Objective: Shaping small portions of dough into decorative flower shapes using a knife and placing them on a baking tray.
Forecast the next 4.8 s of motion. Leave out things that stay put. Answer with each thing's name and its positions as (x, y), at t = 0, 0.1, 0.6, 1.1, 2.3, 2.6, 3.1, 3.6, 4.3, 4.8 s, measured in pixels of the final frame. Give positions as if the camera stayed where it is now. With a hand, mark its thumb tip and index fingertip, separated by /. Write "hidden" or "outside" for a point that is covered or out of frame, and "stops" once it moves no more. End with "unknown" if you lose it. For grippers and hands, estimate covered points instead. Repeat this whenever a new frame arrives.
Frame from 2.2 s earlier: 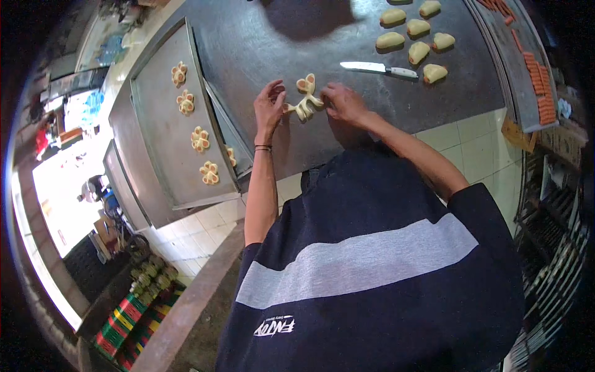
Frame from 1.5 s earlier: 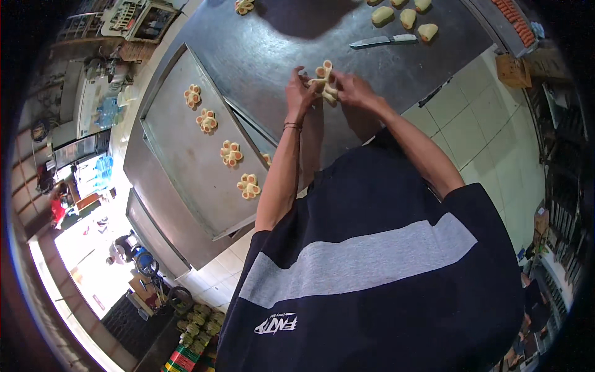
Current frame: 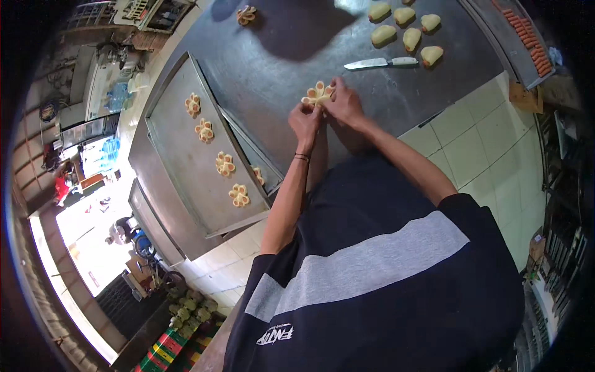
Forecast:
flower-shaped sausage dough: (318, 96) (315, 96) (317, 98) (317, 98) (211, 140) (169, 112) (182, 89) stops
left hand: (319, 102)/(314, 108) (316, 100)/(310, 107) (309, 106)/(298, 93) (315, 102)/(303, 92) (203, 151)/(195, 140) (165, 122)/(157, 117) (179, 104)/(166, 103) (223, 147)/(215, 136) (348, 119)/(334, 108) (364, 117)/(351, 110)
right hand: (325, 95)/(333, 84) (318, 92)/(331, 77) (319, 102)/(318, 81) (321, 98)/(317, 82) (204, 148)/(200, 136) (166, 120)/(160, 111) (184, 93)/(177, 78) (303, 127)/(298, 101) (396, 97)/(394, 72) (391, 99)/(388, 75)

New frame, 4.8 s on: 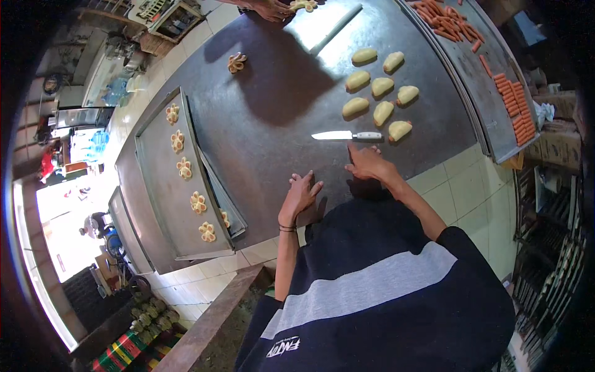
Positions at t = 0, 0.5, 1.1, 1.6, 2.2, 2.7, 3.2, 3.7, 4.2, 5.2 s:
sliced sausage dough with petals: (303, 6) (303, 6) (300, 14) (290, 11) (289, 11) (295, 8) (294, 8) (293, 9) (300, 9) (300, 8)
left hand: (321, 183)/(312, 174) (280, 138)/(266, 128) (276, 139)/(264, 126) (277, 137)/(265, 123) (278, 135)/(266, 122) (279, 134)/(266, 121) (279, 133)/(267, 120) (279, 134)/(266, 120) (281, 131)/(268, 118) (282, 130)/(269, 115)
right hand: (349, 167)/(353, 142) (313, 44)/(310, 42) (301, 10)/(298, 6) (296, 14)/(296, 12) (299, 18)/(293, 14) (300, 16)/(295, 12) (297, 15)/(296, 12) (305, 26)/(293, 13) (307, 3)/(315, 2) outside/(307, 1)

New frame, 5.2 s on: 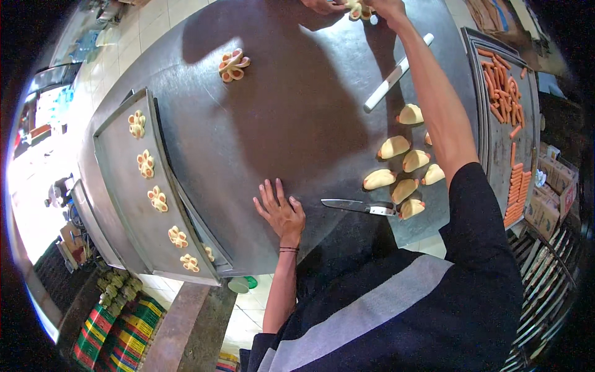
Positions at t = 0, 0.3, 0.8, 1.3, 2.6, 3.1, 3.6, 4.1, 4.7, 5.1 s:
white-handled knife: (359, 206) (359, 206) (359, 206) (359, 206) (368, 214) (409, 233) (367, 238) (320, 235) (332, 241) (327, 229)
dough-wrapped sausage roll: (378, 179) (378, 179) (378, 179) (378, 179) (378, 179) (376, 177) (311, 233) (305, 239) (301, 239) (308, 236)
right hand: outside/(372, 3) (372, 9)/(370, 6) (371, 2)/(371, 4) (378, 14)/(378, 8) (379, 248)/(382, 236) (405, 269)/(406, 261) (362, 272)/(364, 258) (326, 271)/(315, 256) (341, 271)/(326, 259) (335, 263)/(317, 253)

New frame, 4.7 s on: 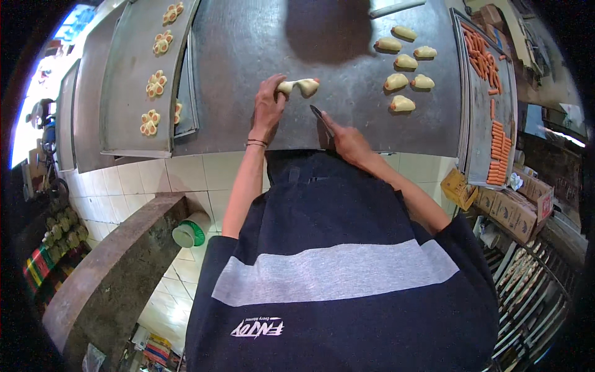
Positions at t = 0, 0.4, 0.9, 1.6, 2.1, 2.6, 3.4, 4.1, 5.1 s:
white-handled knife: (325, 121) (325, 100) (337, 115) (329, 92) (300, 95) (292, 111) (287, 92) (346, 72) hidden
dough-wrapped sausage roll: (299, 87) (308, 87) (307, 90) (313, 87) (302, 82) (296, 84) (301, 71) (289, 79) (305, 81)
left hand: (282, 93)/(284, 78) (310, 94)/(303, 84) (303, 94)/(296, 83) (316, 88)/(310, 82) (283, 93)/(282, 82) (272, 97)/(272, 86) (280, 86)/(279, 79) (256, 71)/(252, 51) (309, 54)/(313, 55)
right hand: (338, 136)/(324, 108) (334, 113)/(318, 88) (350, 127)/(332, 104) (346, 108)/(328, 87) (308, 110)/(300, 83) (298, 130)/(297, 101) (295, 113)/(294, 84) (348, 91)/(347, 71) (331, 71)/(333, 57)

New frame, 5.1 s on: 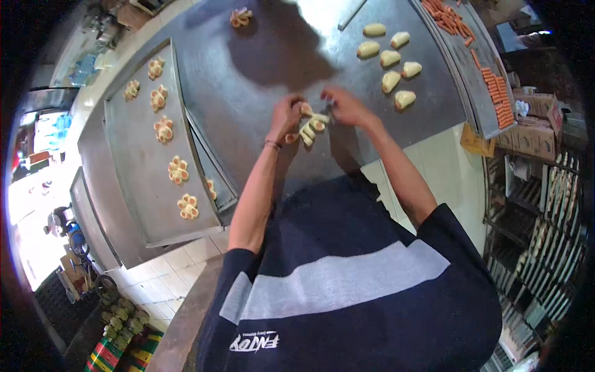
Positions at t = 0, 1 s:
left hand: (302, 102)/(305, 100) (308, 116)/(303, 108)
right hand: (328, 108)/(323, 96) (312, 122)/(306, 110)

